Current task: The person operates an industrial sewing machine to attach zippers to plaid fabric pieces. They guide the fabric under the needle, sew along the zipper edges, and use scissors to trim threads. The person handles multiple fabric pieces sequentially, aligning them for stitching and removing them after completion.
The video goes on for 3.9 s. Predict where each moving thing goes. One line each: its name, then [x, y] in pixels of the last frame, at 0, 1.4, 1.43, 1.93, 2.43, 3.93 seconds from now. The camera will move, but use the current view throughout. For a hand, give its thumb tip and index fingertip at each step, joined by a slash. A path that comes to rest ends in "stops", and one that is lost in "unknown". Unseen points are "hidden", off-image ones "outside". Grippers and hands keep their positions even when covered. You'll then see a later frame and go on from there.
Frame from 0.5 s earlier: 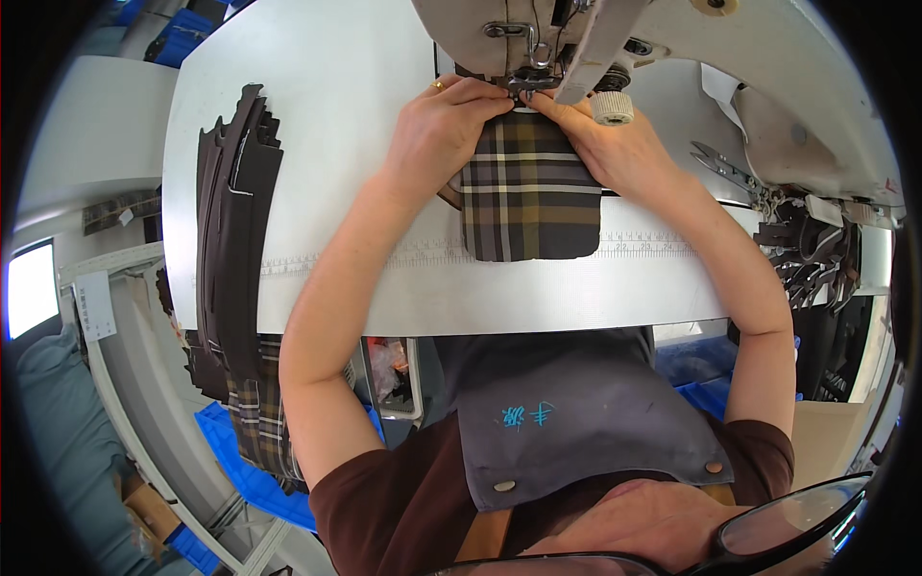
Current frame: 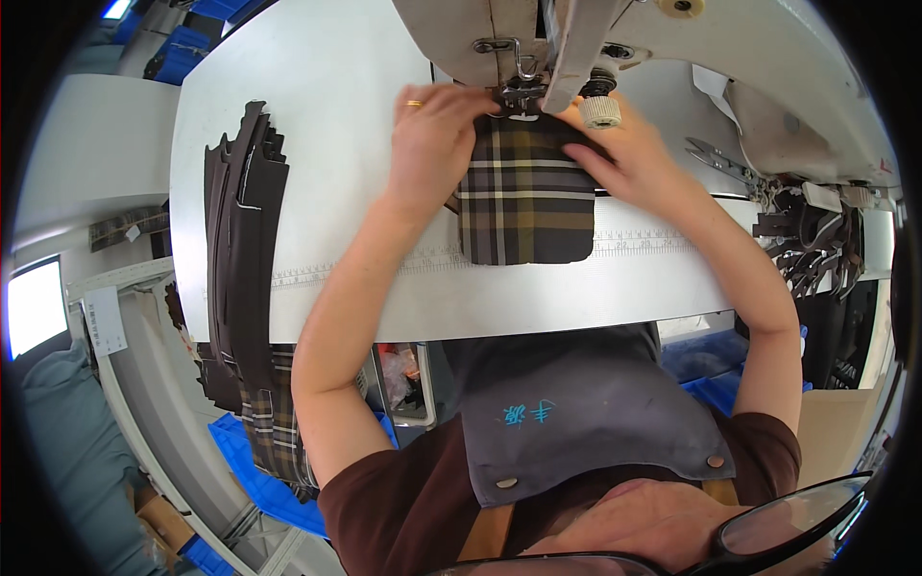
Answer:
plaid fabric panel with dark brown zippered side: [527, 184] [415, 240] [416, 239] [436, 230] [290, 502] hidden
small metal thread scissors: [719, 160] [558, 204] [559, 203] hidden hidden hidden
plaid fabric panel with zipper slot: [279, 415] [279, 415] [279, 415] [279, 415] [279, 415] [431, 279]
left hand: [467, 116]/[486, 102] [475, 331]/[481, 335] [475, 331]/[481, 336] [333, 178]/[358, 169] [253, 501]/[241, 490] [148, 97]/[130, 36]
right hand: [580, 147]/[560, 110] [564, 218]/[564, 207] [566, 208]/[570, 196] [517, 301]/[475, 262] [655, 181]/[647, 130] [502, 258]/[478, 231]

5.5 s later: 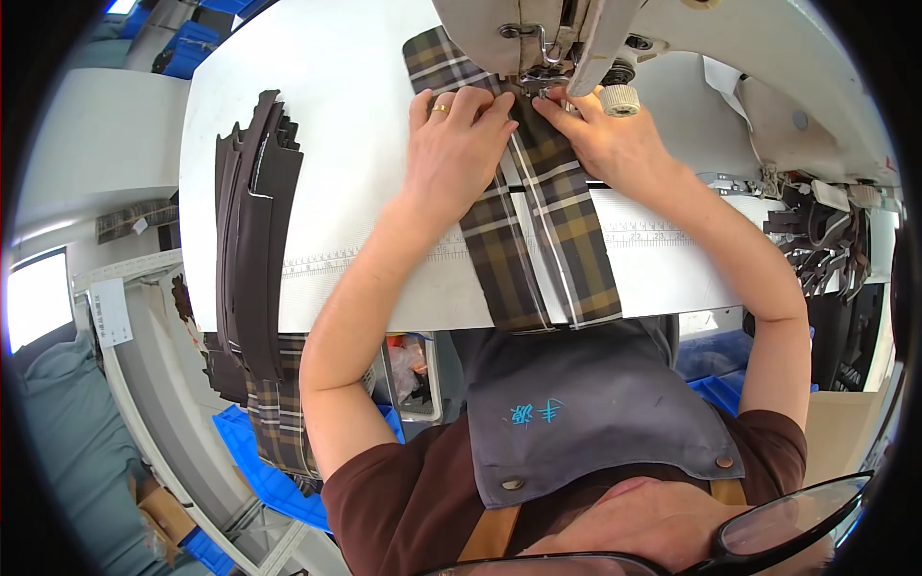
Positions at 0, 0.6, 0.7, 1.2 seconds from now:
plaid fabric panel with zipper slot: [519, 194] [536, 191] [542, 189] [555, 187]
left hand: [508, 127]/[509, 103] [528, 166]/[524, 133] [533, 164]/[529, 131] [542, 160]/[536, 127]
right hand: [575, 129]/[552, 109] [590, 103]/[595, 99] [595, 98]/[599, 93] [598, 91]/[599, 85]

